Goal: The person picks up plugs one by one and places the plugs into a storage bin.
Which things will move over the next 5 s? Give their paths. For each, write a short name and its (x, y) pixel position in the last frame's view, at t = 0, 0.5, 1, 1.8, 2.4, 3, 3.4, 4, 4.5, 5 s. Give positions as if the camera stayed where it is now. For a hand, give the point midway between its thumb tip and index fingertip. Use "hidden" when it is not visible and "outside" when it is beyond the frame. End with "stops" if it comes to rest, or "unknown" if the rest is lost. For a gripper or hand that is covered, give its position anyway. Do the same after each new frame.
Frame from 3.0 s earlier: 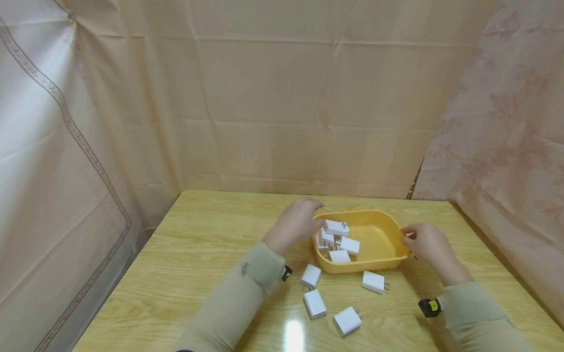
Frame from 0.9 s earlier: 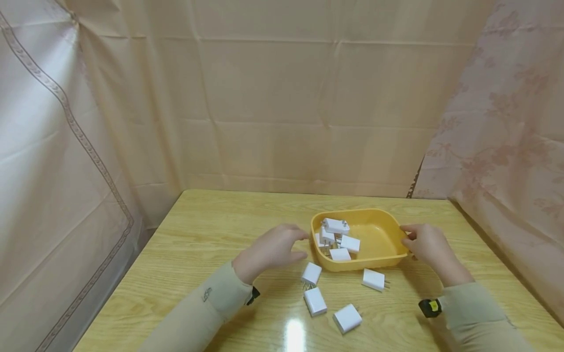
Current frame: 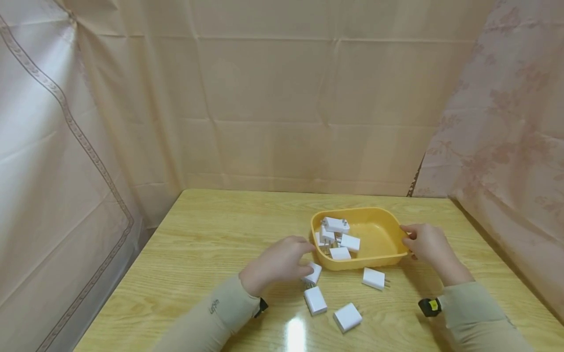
white plug: (313, 274) (313, 272) (313, 272) (313, 273) (313, 273) (311, 272) (309, 266) (307, 260) (309, 253) (316, 240)
left hand: (315, 259) (317, 267) (316, 274) (316, 276) (313, 275) (311, 274) (313, 268) (311, 261) (314, 254) (320, 242)

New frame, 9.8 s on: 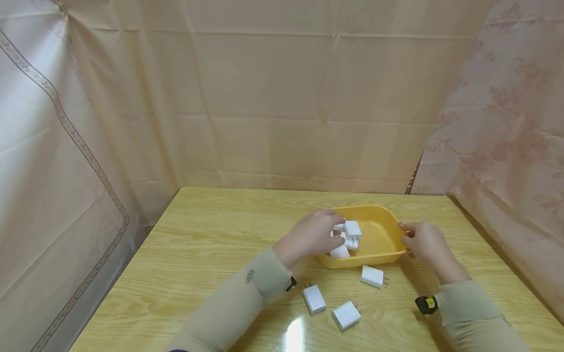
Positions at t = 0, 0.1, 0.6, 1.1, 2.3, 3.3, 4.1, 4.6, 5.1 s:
left hand: (345, 230) (343, 232) (338, 243) (329, 251) (319, 273) (316, 286) (313, 294) stops

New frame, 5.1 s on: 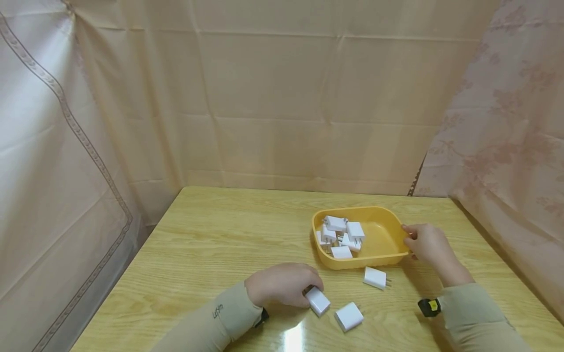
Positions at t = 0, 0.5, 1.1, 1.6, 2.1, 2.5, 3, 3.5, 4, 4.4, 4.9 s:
white plug: (318, 300) (317, 297) (315, 289) (318, 279) (321, 257) (321, 239) (328, 233) (338, 228) (346, 225) (350, 223) (358, 222)
left hand: (314, 299) (311, 295) (315, 288) (317, 278) (320, 255) (320, 240) (327, 233) (336, 229) (343, 226) (348, 225) (353, 225)

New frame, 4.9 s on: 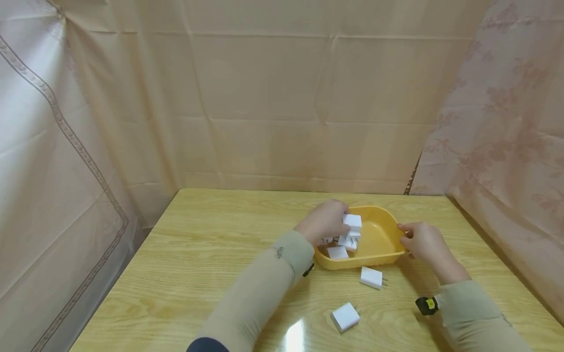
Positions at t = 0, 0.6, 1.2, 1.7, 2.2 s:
white plug: (352, 222) (363, 223) (370, 222) stops

